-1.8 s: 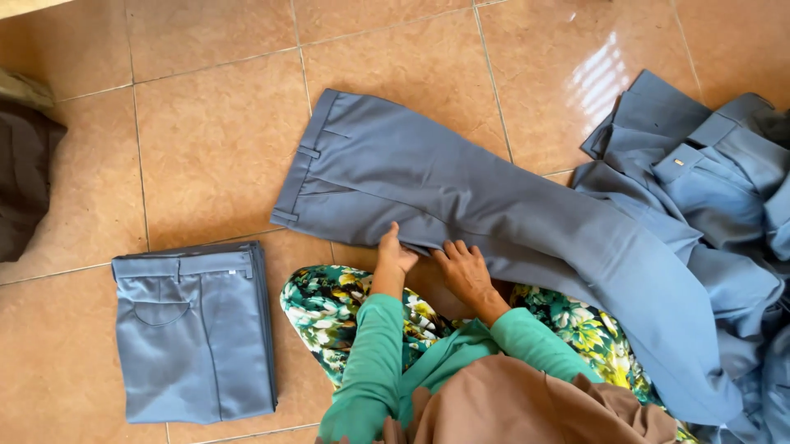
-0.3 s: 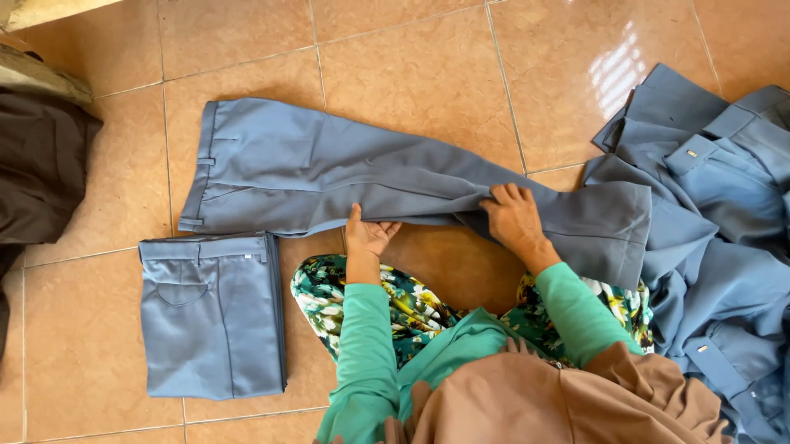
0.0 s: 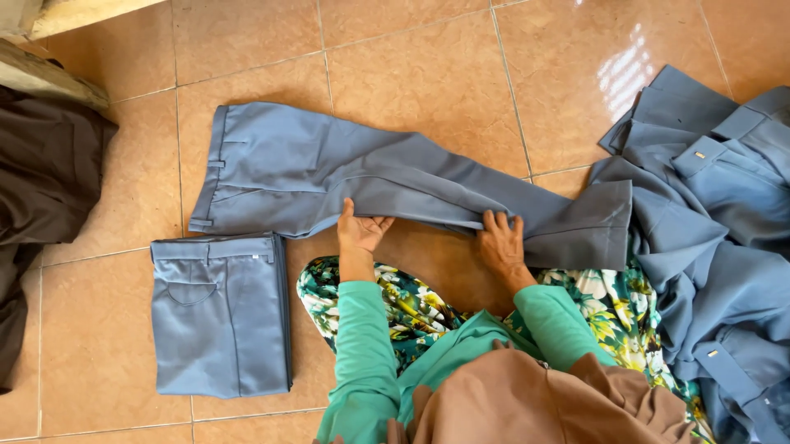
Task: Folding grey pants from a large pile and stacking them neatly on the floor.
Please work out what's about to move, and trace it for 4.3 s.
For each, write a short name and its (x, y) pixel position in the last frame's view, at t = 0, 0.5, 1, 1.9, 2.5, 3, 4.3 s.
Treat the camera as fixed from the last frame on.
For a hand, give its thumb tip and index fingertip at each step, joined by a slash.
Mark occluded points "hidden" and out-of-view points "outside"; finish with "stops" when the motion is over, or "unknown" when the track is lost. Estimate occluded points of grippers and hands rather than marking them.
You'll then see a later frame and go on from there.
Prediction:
grey pants: (395, 179) (359, 161) (374, 157) (379, 172) (383, 173) (375, 175) (368, 170)
left hand: (344, 197)/(369, 196) (304, 172)/(331, 172) (281, 208)/(301, 223) (419, 210)/(398, 188) (420, 209)/(397, 189) (420, 210)/(396, 189) (510, 259)/(507, 248)
right hand: (475, 233)/(482, 230) (537, 170)/(539, 172) (553, 186)/(537, 185) (539, 184)/(556, 167) (541, 170)/(549, 169) (528, 181)/(546, 174) (451, 151)/(467, 115)

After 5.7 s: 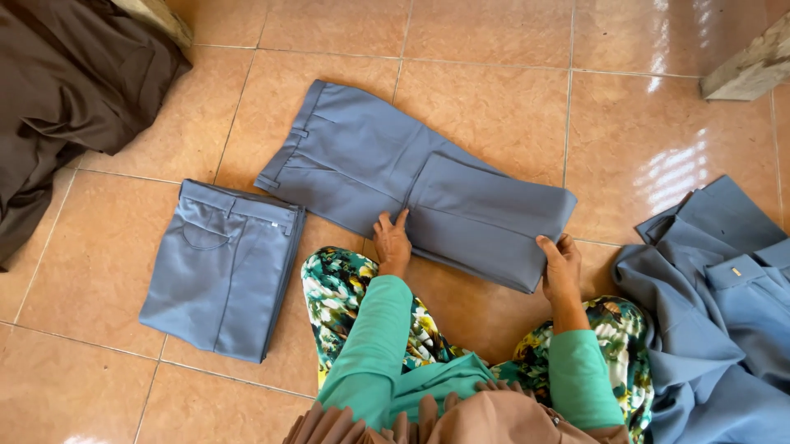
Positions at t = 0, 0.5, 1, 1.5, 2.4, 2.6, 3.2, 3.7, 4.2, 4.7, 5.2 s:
grey pants: (413, 187) (499, 213) (483, 217) (495, 215) (499, 218) (498, 217) (496, 215) (494, 219) (438, 231) (486, 210) (487, 228)
left hand: (400, 233)/(406, 212) (507, 305)/(515, 267) (526, 328)/(524, 315) (429, 232)/(416, 227) (412, 259)/(413, 255) (408, 259)/(412, 254) (449, 244)/(438, 221) (441, 257)/(410, 246) (431, 219)/(416, 208) (499, 278)/(491, 310) (480, 281)/(464, 276)
right hand: (538, 235)/(548, 241) (611, 203)/(629, 210) (493, 262)/(509, 242) (535, 269)/(536, 260) (527, 302)/(534, 299) (526, 306)/(527, 301) (522, 303)/(524, 296) (528, 297)/(540, 262) (488, 285)/(486, 281) (502, 267)/(504, 267) (528, 246)/(529, 250)

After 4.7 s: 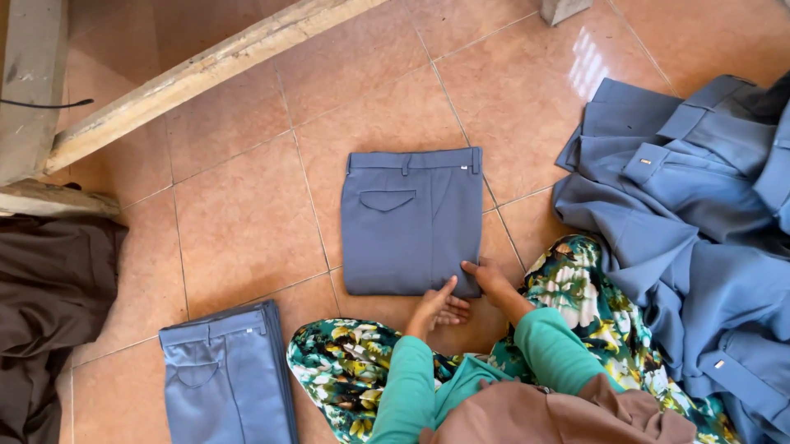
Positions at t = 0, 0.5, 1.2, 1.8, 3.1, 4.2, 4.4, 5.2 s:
grey pants: (412, 222) (414, 241) (300, 277) (199, 404) (194, 409) hidden hidden hidden
left hand: (456, 275)/(467, 305) (438, 287)/(427, 288) (284, 330)/(284, 318) outside (291, 263)/(258, 252) outside outside (708, 274)/(714, 260)
right hand: (461, 260)/(466, 258) (457, 237)/(468, 236) (354, 182)/(361, 172) (242, 336)/(256, 314) (308, 264)/(296, 234) outside outside outside

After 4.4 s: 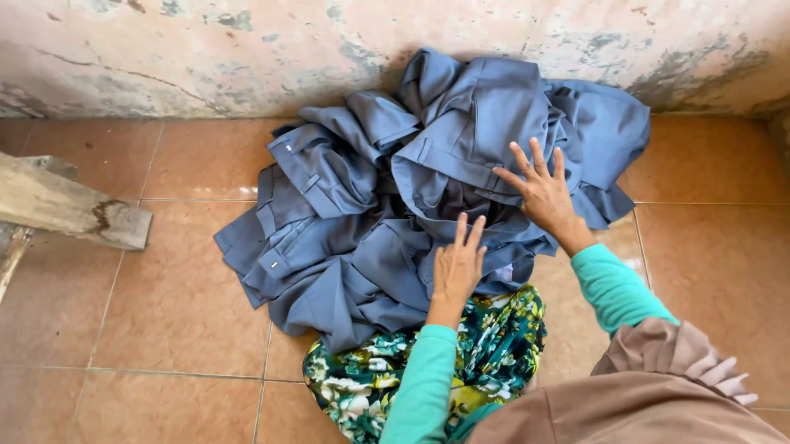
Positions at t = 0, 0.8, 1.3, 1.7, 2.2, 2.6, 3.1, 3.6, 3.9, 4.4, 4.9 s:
grey pants: (500, 136) (486, 158) (458, 171) (428, 192) (411, 217) (412, 220) (406, 223) (324, 221) (282, 236) (322, 267) (263, 342)
left hand: (483, 249)/(483, 217) (353, 305)/(348, 293) (393, 259)/(384, 258) (284, 309)/(292, 317) (275, 342)/(286, 342) (295, 305)/(255, 329) (285, 325)/(245, 331) (194, 286)/(133, 283) (169, 346)/(93, 365) (242, 426)/(223, 415) outside
right hand: (526, 184)/(496, 168) (429, 181)/(425, 168) (412, 192)/(414, 178) (318, 266)/(307, 256) (300, 327)/(291, 327) (342, 318)/(338, 320) (419, 279)/(418, 279) (387, 155)/(393, 163) (351, 223)/(352, 229) (334, 282)/(337, 285) (286, 376)/(289, 371)

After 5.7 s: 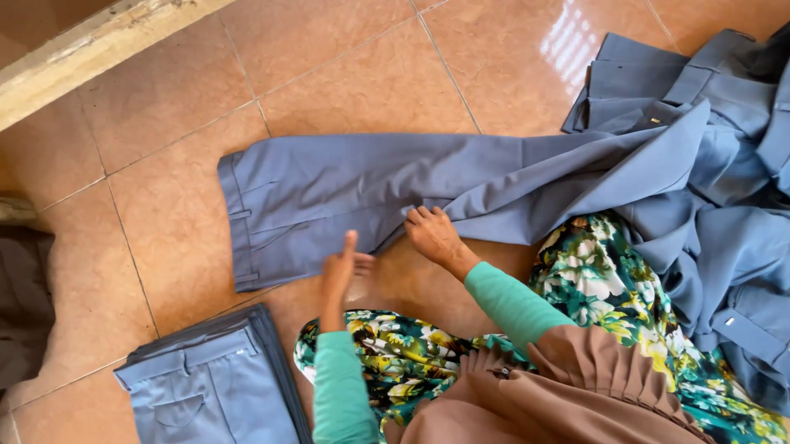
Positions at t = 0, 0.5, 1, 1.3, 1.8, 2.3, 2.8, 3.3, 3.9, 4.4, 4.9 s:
grey pants: (451, 187) (418, 191) (365, 214) (369, 213) (352, 159) (350, 220) (358, 220) (366, 216) (373, 211) (373, 210) (362, 212)
left hand: (352, 233)/(373, 259) (308, 219)/(326, 221) (339, 262)/(354, 268) (335, 235)/(351, 234) (222, 170)/(255, 159) (278, 270)/(272, 291) (369, 279)/(366, 254) (397, 265)/(403, 272) (360, 251)/(361, 260) (296, 235)/(282, 237) (318, 261)/(300, 273)
right hand: (411, 225)/(412, 230) (441, 230)/(442, 235) (430, 240)/(433, 245) (445, 253)/(447, 258) (489, 118)/(483, 129) (488, 228)/(477, 219) (484, 223)/(500, 205) (482, 219)/(490, 217) (497, 210)/(493, 178) (485, 192)/(480, 167) (480, 211)/(473, 189)

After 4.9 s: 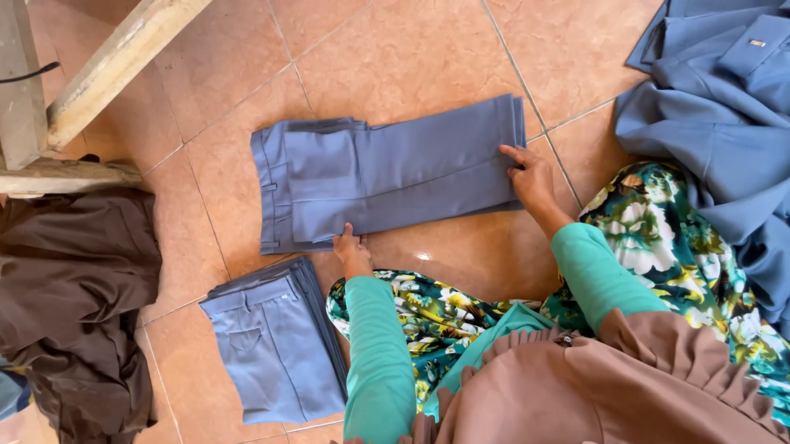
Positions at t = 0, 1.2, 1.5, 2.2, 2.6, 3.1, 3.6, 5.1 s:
grey pants: (385, 173) (416, 169) (489, 152) (412, 163) (410, 165) (448, 157) (465, 162) (404, 215)
left hand: (347, 221)/(333, 231) (414, 194)/(409, 181) (533, 180)/(528, 162) (413, 178)/(406, 181) (410, 208)/(398, 188) (480, 213)/(473, 187) (373, 199)/(398, 199) (356, 257)/(355, 243)
right hand: (511, 170)/(503, 145) (546, 142)/(554, 124) (687, 80)/(691, 31) (535, 118)/(540, 96) (549, 150)/(572, 122) (535, 121)/(542, 80) (418, 186)/(408, 157) (490, 243)/(455, 216)

